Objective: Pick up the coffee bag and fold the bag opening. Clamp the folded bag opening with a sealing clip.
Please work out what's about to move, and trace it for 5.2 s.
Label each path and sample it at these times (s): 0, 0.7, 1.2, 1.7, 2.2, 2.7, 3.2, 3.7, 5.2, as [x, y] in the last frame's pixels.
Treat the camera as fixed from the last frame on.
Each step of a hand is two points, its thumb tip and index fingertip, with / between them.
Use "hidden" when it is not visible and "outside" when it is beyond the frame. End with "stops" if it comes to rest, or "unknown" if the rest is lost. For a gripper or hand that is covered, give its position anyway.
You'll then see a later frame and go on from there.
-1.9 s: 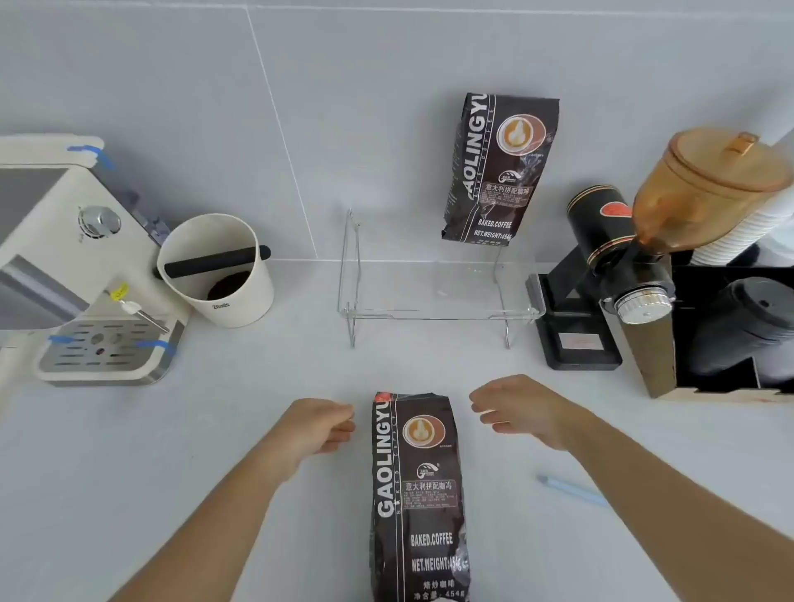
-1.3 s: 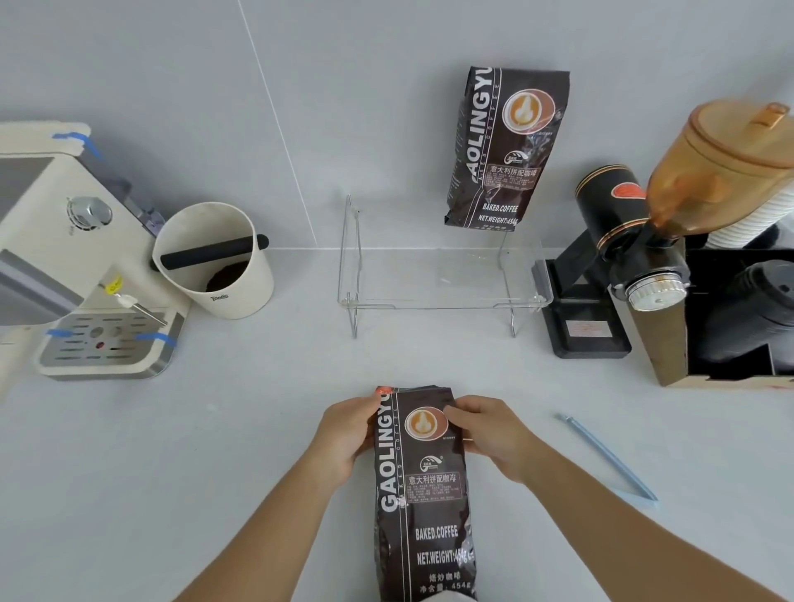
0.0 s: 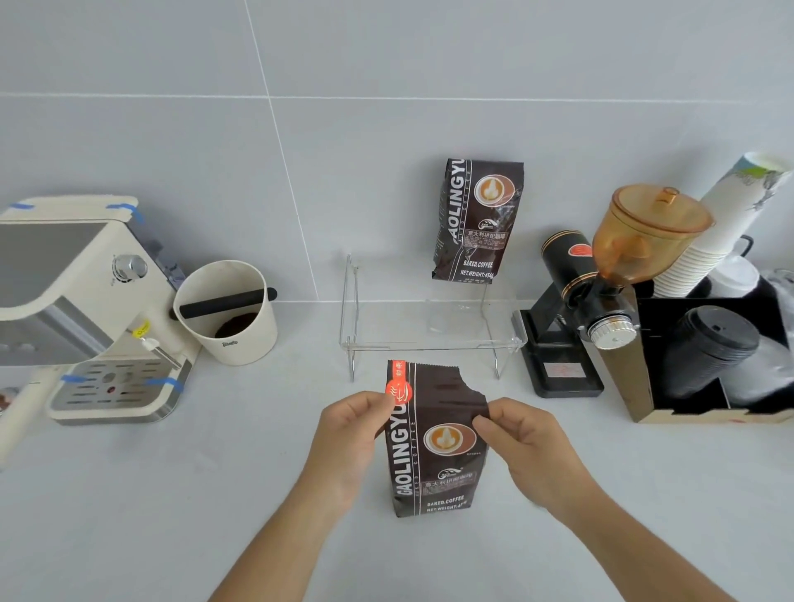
dark brown coffee bag: [434, 444] [430, 448] [428, 455] [429, 466] [430, 467] [432, 475] [433, 481] [434, 487] [438, 471]
left hand: [398, 395]/[408, 409] [392, 380]/[407, 398] [390, 385]/[387, 376] [402, 419]/[409, 398] [397, 412]/[406, 392] [408, 446]/[413, 411] [404, 451]/[413, 423] [411, 446]/[418, 444] [403, 436]/[405, 428]
right hand: [477, 422]/[468, 431] [453, 385]/[452, 363] [451, 396]/[441, 373] [445, 408]/[436, 399] [451, 410]/[448, 400] [448, 413]/[440, 422] [449, 455]/[435, 432] [454, 452]/[453, 456] [619, 498]/[609, 484]

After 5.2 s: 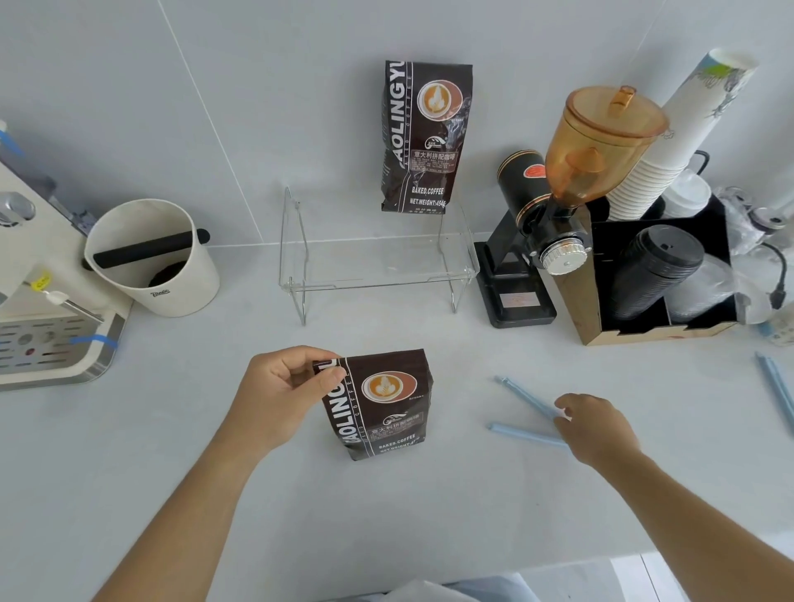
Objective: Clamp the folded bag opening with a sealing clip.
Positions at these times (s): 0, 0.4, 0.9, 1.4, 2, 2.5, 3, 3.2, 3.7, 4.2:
light blue sealing clip: [536, 417] [531, 414] [506, 352] [435, 348] [393, 364] [388, 382] [374, 374] [368, 371] [364, 360] [360, 357]
left hand: [344, 374]/[344, 365] [341, 375]/[346, 363] [333, 367]/[345, 358] [330, 368]/[347, 358] [328, 373]/[322, 324] [329, 379]/[330, 366] [329, 379]/[325, 370] [328, 380]/[321, 374] [309, 364]/[325, 357] [318, 379]/[322, 358]
right hand: [564, 415]/[557, 403] [565, 420]/[559, 428] [538, 363]/[536, 377] [465, 343]/[453, 332] [432, 342]/[414, 333] [423, 339]/[405, 338] [434, 366]/[410, 341] [427, 367]/[407, 338] [416, 359]/[404, 338] [389, 355]/[383, 339]

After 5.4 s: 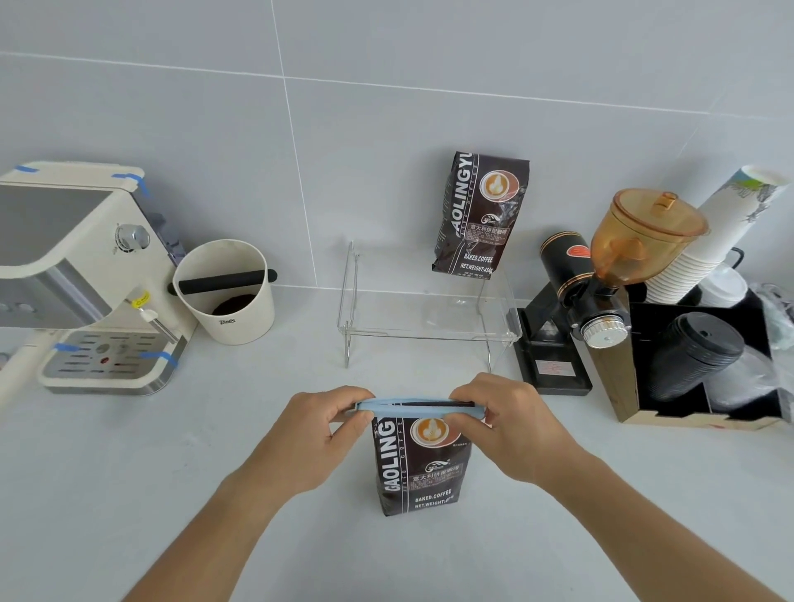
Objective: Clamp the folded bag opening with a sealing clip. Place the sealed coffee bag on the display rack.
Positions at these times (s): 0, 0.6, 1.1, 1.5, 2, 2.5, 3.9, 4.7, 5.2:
dark brown coffee bag: [422, 459] [424, 465] [423, 463] [417, 451] [414, 456] [409, 451] [402, 208] stops
light blue sealing clip: [416, 408] [415, 412] [413, 409] [405, 390] [393, 381] [387, 374] [396, 120] [390, 143] [396, 152]
left hand: [368, 410]/[378, 410] [388, 421]/[396, 411] [386, 422]/[389, 398] [392, 474]/[391, 418] [399, 496]/[386, 426] [391, 491]/[384, 441] [377, 221]/[385, 205] [384, 222]/[379, 207] [382, 238]/[380, 205]
right hand: [446, 416]/[448, 406] [452, 417]/[445, 402] [450, 416]/[446, 400] [451, 447]/[434, 394] [448, 477]/[438, 425] [446, 473]/[437, 425] [425, 245]/[435, 197] [413, 241]/[414, 192] [414, 244]/[415, 206]

